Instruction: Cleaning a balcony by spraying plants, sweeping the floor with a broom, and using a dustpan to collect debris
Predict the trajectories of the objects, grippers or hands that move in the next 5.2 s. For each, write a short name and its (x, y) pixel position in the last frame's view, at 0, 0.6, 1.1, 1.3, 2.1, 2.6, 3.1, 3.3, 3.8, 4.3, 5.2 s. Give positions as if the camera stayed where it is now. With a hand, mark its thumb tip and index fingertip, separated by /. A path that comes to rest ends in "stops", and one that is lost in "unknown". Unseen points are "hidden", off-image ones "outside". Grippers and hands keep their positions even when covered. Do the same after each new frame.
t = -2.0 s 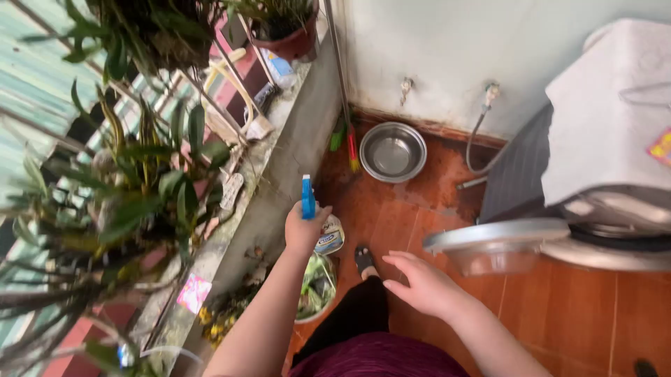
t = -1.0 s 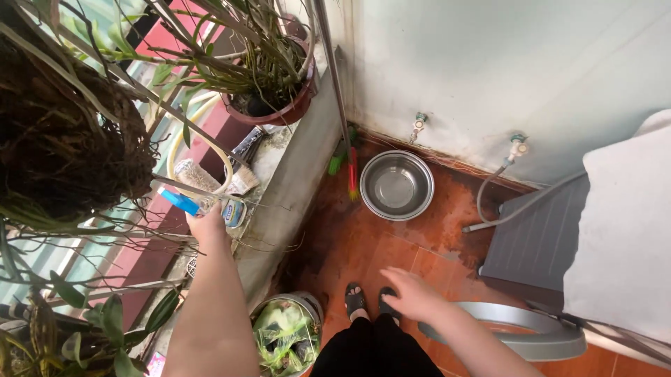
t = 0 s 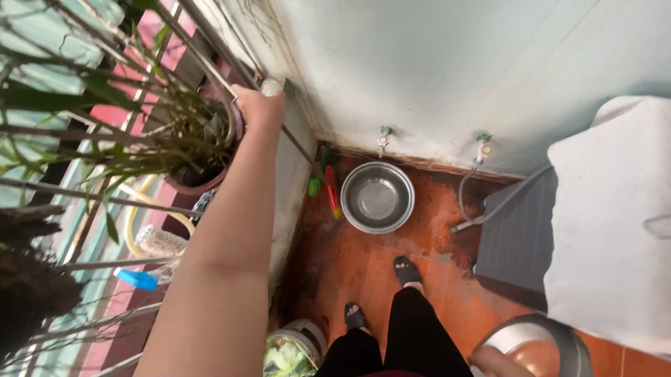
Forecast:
red broom with metal handle: (262, 110) (319, 120) (366, 175) (372, 199) (355, 253) (328, 253) (320, 280) (334, 263) (328, 302) (349, 291) (344, 301)
left hand: (282, 92)/(236, 87) (340, 99)/(330, 96) (362, 166)/(363, 181) (367, 212)/(363, 218) (341, 280)/(334, 299) (306, 281)/(301, 294) (294, 291)/(298, 307) (312, 279)/(313, 291) (307, 312)/(315, 331) (331, 306)/(335, 322) (328, 317)/(335, 327)
right hand: (460, 361)/(464, 355) (380, 139)/(399, 69) (357, 139)/(368, 161) (355, 181)/(380, 202) outside (292, 352)/(286, 351) (304, 371)/outside (318, 346)/(322, 361) outside outside outside

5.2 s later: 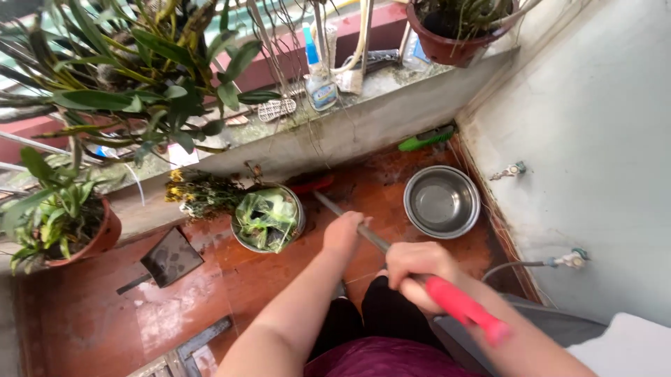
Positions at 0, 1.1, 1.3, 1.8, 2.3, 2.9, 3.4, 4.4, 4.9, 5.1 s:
red broom with metal handle: (362, 228) (446, 229) (440, 236) (504, 185) (493, 188) (428, 200) (416, 252) (403, 296) (453, 325) (472, 347)
left hand: (372, 218)/(364, 229) (436, 232)/(433, 231) (429, 239)/(429, 240) (509, 186)/(496, 194) (479, 200)/(479, 198) (412, 210)/(416, 208) (435, 247)/(417, 252) (408, 281)/(406, 280) (431, 309)/(434, 305) (459, 327)/(448, 322)
right hand: (396, 272)/(394, 290) (491, 256)/(487, 274) (513, 279)/(515, 296) (560, 212)/(562, 225) (547, 197)/(547, 211) (501, 225)/(502, 225) (483, 303)/(491, 321) outside outside outside

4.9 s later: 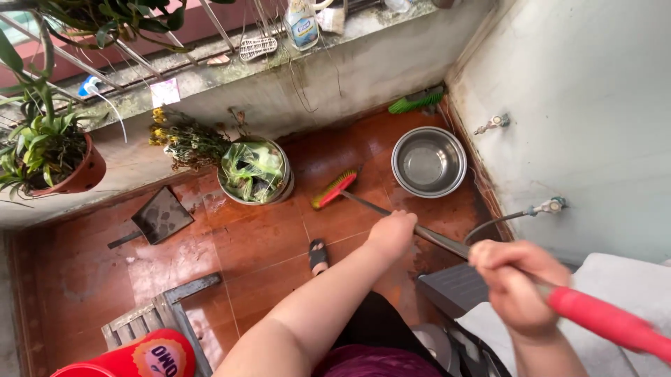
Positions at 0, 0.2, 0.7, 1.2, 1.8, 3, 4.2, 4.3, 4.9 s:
red broom with metal handle: (417, 229) (430, 237) (390, 251) (218, 263) (265, 262) (384, 272) (433, 232) (414, 215) (408, 255)
left hand: (404, 234)/(407, 231) (427, 243)/(417, 239) (402, 256)/(396, 253) (246, 260)/(252, 255) (280, 266)/(288, 257) (382, 272)/(386, 274) (410, 230)/(417, 228) (410, 216)/(413, 212) (402, 254)/(406, 255)
right hand: (486, 268)/(487, 266) (549, 291)/(550, 293) (472, 279)/(473, 280) (219, 299)/(217, 310) (284, 281)/(285, 302) (493, 329)/(476, 327) (570, 275)/(546, 267) (492, 277)/(473, 258) (527, 310)/(514, 283)

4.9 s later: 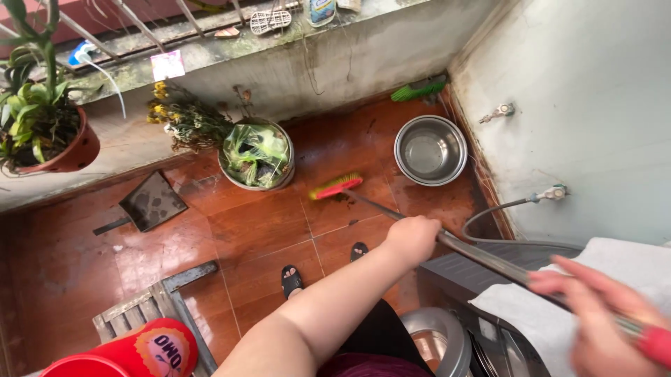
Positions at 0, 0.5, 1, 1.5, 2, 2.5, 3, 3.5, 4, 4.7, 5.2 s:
red broom with metal handle: (440, 236) (384, 226) (463, 260) (559, 292) (537, 293) (554, 274) (490, 253) (472, 234) (460, 218) (443, 252) (440, 241)
left hand: (428, 235)/(432, 236) (376, 225)/(380, 224) (440, 255)/(441, 250) (521, 283)/(525, 286) (503, 284)/(503, 287) (518, 292)/(542, 251) (549, 320)/(561, 300) (511, 278)/(503, 281) (453, 264)/(453, 264) (458, 309)/(444, 309) (433, 288)/(430, 291)
right hand: (575, 284)/(558, 259) (443, 277)/(430, 268) (621, 343)/(603, 325) outside (610, 357)/(601, 347) (580, 310)/(592, 295) (464, 235)/(464, 238) (448, 225)/(448, 225) (446, 211)/(443, 214) (423, 249)/(418, 250) (429, 236)/(422, 235)

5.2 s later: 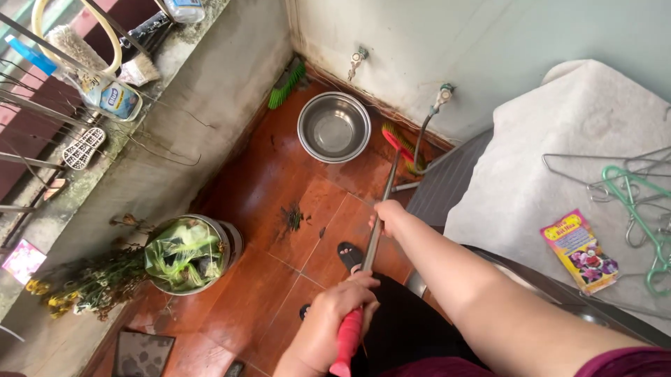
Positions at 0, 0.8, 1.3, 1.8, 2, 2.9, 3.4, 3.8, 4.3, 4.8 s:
red broom with metal handle: (379, 222) (324, 291) (327, 294) (288, 303) (341, 269) (260, 353) (250, 366) outside outside outside
left hand: (376, 303)/(377, 306) outside outside outside outside/(308, 350) outside outside outside outside outside
right hand: (379, 210)/(374, 212) (322, 272)/(321, 273) (326, 275)/(322, 273) (281, 290)/(281, 293) (343, 244)/(342, 241) (263, 318)/(267, 320) (266, 312)/(270, 314) outside outside outside

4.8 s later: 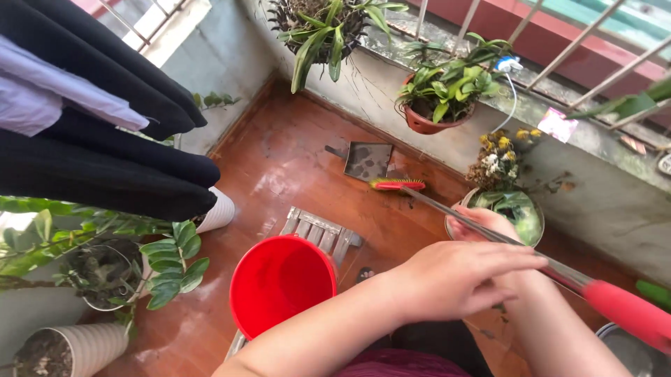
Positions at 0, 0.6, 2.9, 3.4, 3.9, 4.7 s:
red broom with metal handle: (477, 226) (515, 169) hidden hidden (474, 214) (532, 288)
gray metal dustpan: (367, 161) (367, 161) (367, 161) (366, 167) (361, 183) (390, 189)
left hand: (505, 290)/(539, 259) (514, 175)/(527, 146) (341, 157)/(334, 145) (345, 199)/(342, 198) (372, 214)/(373, 217) (390, 232)/(389, 234)
right hand: (469, 212)/(460, 211) (497, 165)/(479, 173) unknown

